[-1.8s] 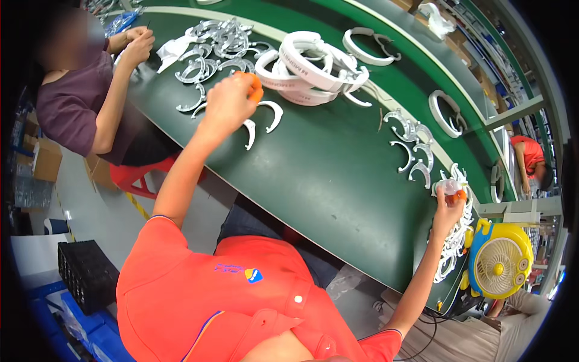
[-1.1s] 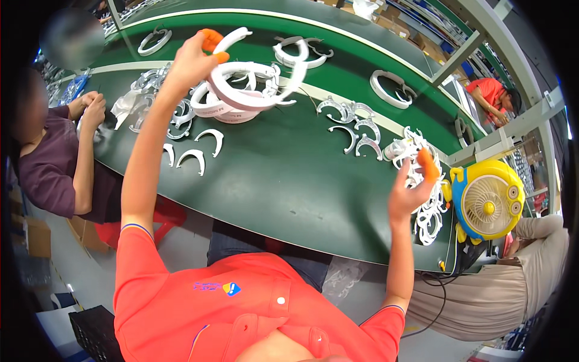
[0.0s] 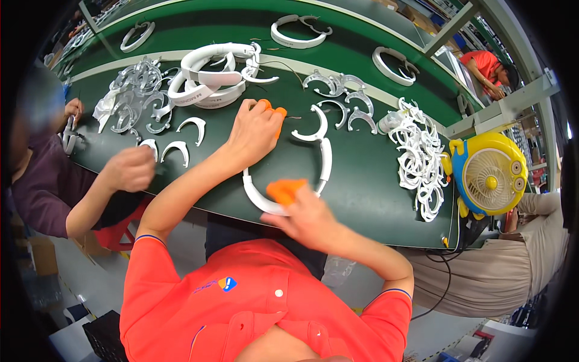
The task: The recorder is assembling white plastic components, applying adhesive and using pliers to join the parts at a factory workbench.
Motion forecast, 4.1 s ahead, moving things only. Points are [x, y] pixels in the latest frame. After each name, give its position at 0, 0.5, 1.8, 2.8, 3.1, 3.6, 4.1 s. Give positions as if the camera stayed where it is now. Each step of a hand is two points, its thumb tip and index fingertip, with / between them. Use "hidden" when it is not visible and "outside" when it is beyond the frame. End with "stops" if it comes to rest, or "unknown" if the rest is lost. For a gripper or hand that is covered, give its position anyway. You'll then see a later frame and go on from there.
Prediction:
white headphone headband: [282, 208] [292, 205] [290, 197] stops
silver curved headphone yoke: [362, 117] [360, 115] [334, 97] [333, 99] [330, 99] [322, 103] [295, 109]
left hand: [276, 122]/[280, 115] [276, 95]/[278, 92] [273, 134]/[272, 134] [280, 135]/[269, 136] [280, 135]/[270, 135] [277, 132]/[271, 131] [276, 129]/[276, 117]
right hand: [272, 207]/[278, 187] [348, 127]/[356, 128] [348, 127]/[349, 113] [349, 127]/[348, 113] [346, 128]/[345, 114] [340, 131]/[339, 118] [304, 138]/[304, 125]

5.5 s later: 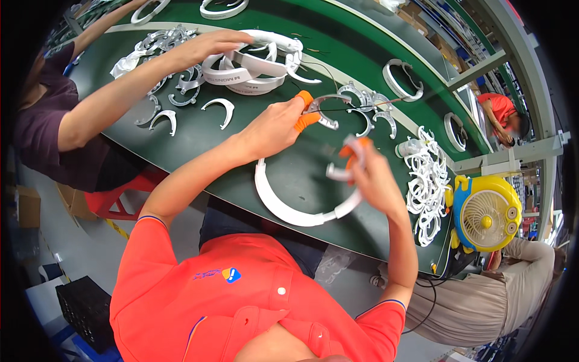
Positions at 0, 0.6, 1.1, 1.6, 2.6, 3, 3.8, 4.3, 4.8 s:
white headphone headband: [285, 213] [278, 215] [269, 222] [270, 215] [267, 214] [263, 214] [257, 211] stops
silver curved headphone yoke: [321, 102] [332, 142] [340, 145] [337, 137] [332, 135] [326, 134] [320, 127] [321, 126] [318, 122]
left hand: [312, 119]/[306, 109] [307, 140]/[322, 123] [309, 148]/[320, 133] [318, 142]/[332, 125] [321, 140]/[326, 129] [323, 137]/[330, 126] [324, 125]/[338, 113] [322, 125]/[334, 114] [325, 121]/[333, 110]
right hand: [351, 163]/[346, 153] [327, 148]/[325, 141] [340, 154]/[339, 145] [335, 147]/[349, 133] [345, 143]/[342, 133] [340, 136]/[342, 130] [351, 134]/[358, 131] [347, 132]/[354, 132] [333, 133]/[341, 130]

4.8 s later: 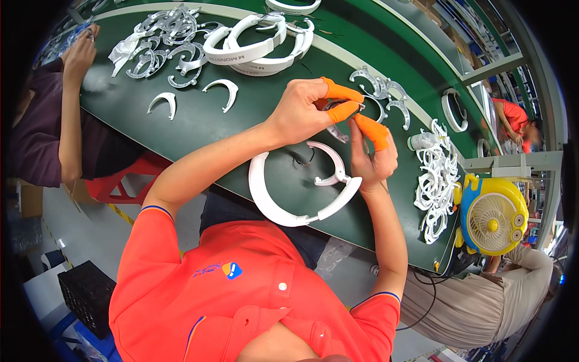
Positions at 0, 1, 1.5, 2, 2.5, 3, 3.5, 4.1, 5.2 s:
white headphone headband: [267, 205] [266, 210] [266, 207] [250, 204] [249, 199] [259, 198] [262, 200] [259, 203] [255, 205]
silver curved headphone yoke: [338, 110] [339, 117] [329, 112] [225, 116] [216, 95] [307, 93] [318, 99] stops
white curved yoke cover: [230, 86] [230, 86] [230, 86] [230, 86] [261, 94] [374, 99] [316, 109] stops
left hand: [347, 110]/[355, 98] [340, 117]/[351, 106] [318, 116]/[329, 105] [220, 122]/[210, 106] [210, 105]/[204, 88] [303, 100]/[310, 91] [300, 86]/[317, 96] [312, 108]/[317, 100] [312, 116]/[318, 103]
right hand: [355, 123]/[364, 121] [362, 121]/[369, 109] [353, 119]/[357, 104] [237, 122]/[253, 108] [272, 112]/[281, 115] [389, 127]/[389, 119] [334, 128]/[336, 119] [336, 125]/[338, 118] [333, 128]/[338, 112]

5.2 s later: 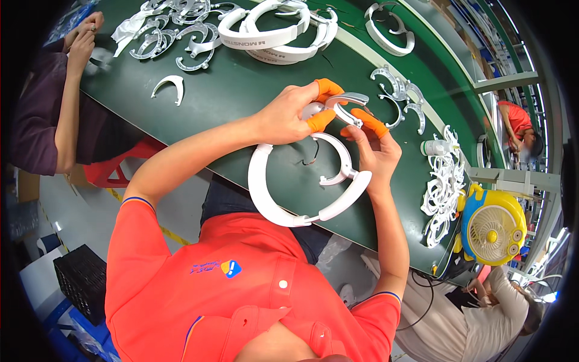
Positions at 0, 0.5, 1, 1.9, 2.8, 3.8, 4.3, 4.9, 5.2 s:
white headphone headband: [265, 204] [264, 206] [270, 204] [278, 206] [272, 201] [281, 180] [314, 5] [340, 20] [340, 20]
silver curved headphone yoke: [339, 100] [340, 102] [346, 107] [357, 111] [347, 107] [353, 93] outside outside outside
white curved yoke cover: [342, 110] [342, 112] [343, 112] [350, 114] [341, 112] [348, 97] outside outside outside
white headband with printed logo: [282, 56] [282, 56] [282, 56] [282, 56] [282, 56] [282, 56] [282, 56] [287, 67] [279, 67]
left hand: [332, 115]/[339, 101] [330, 116]/[340, 103] [334, 119]/[343, 106] [319, 131]/[333, 101] [318, 120]/[338, 103] [348, 107]/[357, 90] [378, 5]/[368, 1] [261, 60]/[259, 44] [262, 60]/[254, 39]
right hand: [351, 128]/[357, 111] [349, 129]/[355, 114] [365, 111]/[377, 91] [335, 123]/[340, 111] [352, 131]/[366, 105] [392, 124]/[411, 100] [402, 159]/[403, 149] [308, 76]/[314, 52] [329, 99]/[336, 72]

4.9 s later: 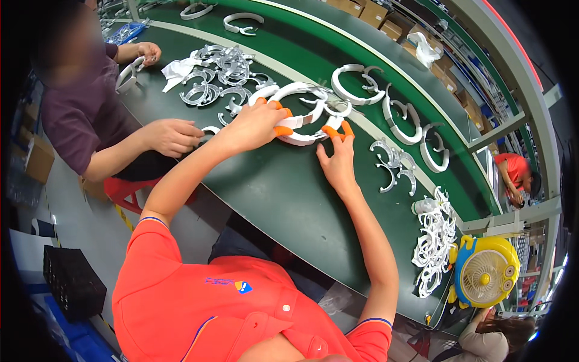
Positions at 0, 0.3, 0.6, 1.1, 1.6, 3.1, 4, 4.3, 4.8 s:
small clear glue bottle: [425, 206] [425, 206] [425, 206] [430, 206] [463, 228] [362, 251] [362, 250] [367, 254] [354, 257]
white curved yoke cover: hidden hidden hidden hidden [425, 194] [339, 240] [339, 235] [339, 233] [330, 216]
left hand: [284, 130]/[284, 117] [285, 130]/[281, 111] [323, 167]/[333, 152] [395, 219]/[403, 214] [419, 200]/[416, 195] [321, 230]/[326, 224] unknown
right hand: [318, 147]/[325, 128] [334, 167]/[340, 145] [397, 232]/[401, 232] [421, 202]/[435, 204] [467, 230]/[465, 222] [355, 248]/[370, 248] [357, 248]/[372, 249] [369, 254]/[375, 251] [345, 256]/[363, 254]

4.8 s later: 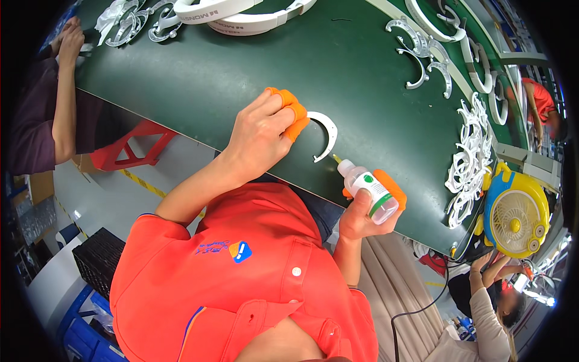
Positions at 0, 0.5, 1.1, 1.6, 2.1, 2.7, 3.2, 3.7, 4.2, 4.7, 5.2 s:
small clear glue bottle: [370, 192] [370, 190] [407, 185] [434, 202] [421, 201] [428, 201] [421, 192] [382, 183] [379, 180] [382, 178] [373, 194]
white curved yoke cover: [330, 128] [330, 127] [243, 74] [186, 56] stops
white curved yoke cover: hidden hidden hidden hidden [465, 133] [459, 128] [348, 150] [345, 154] [347, 155] [347, 154] [327, 129]
left hand: [298, 121]/[294, 117] [296, 122]/[293, 118] [214, 78]/[205, 72] [294, 72]/[301, 61] [457, 145]/[456, 137] [444, 112]/[443, 108] [330, 138]/[334, 128] [320, 138]/[322, 134] [320, 140]/[319, 139] [316, 142]/[314, 141] [292, 119]/[292, 114]
right hand: [357, 187]/[382, 181] [355, 183]/[383, 180] [433, 191]/[412, 170] [450, 213]/[441, 197] [437, 213]/[430, 196] [444, 213]/[436, 194] [440, 199]/[427, 177] [374, 177]/[394, 168] [372, 175]/[392, 165] [382, 171]/[394, 164] [366, 194]/[385, 180]

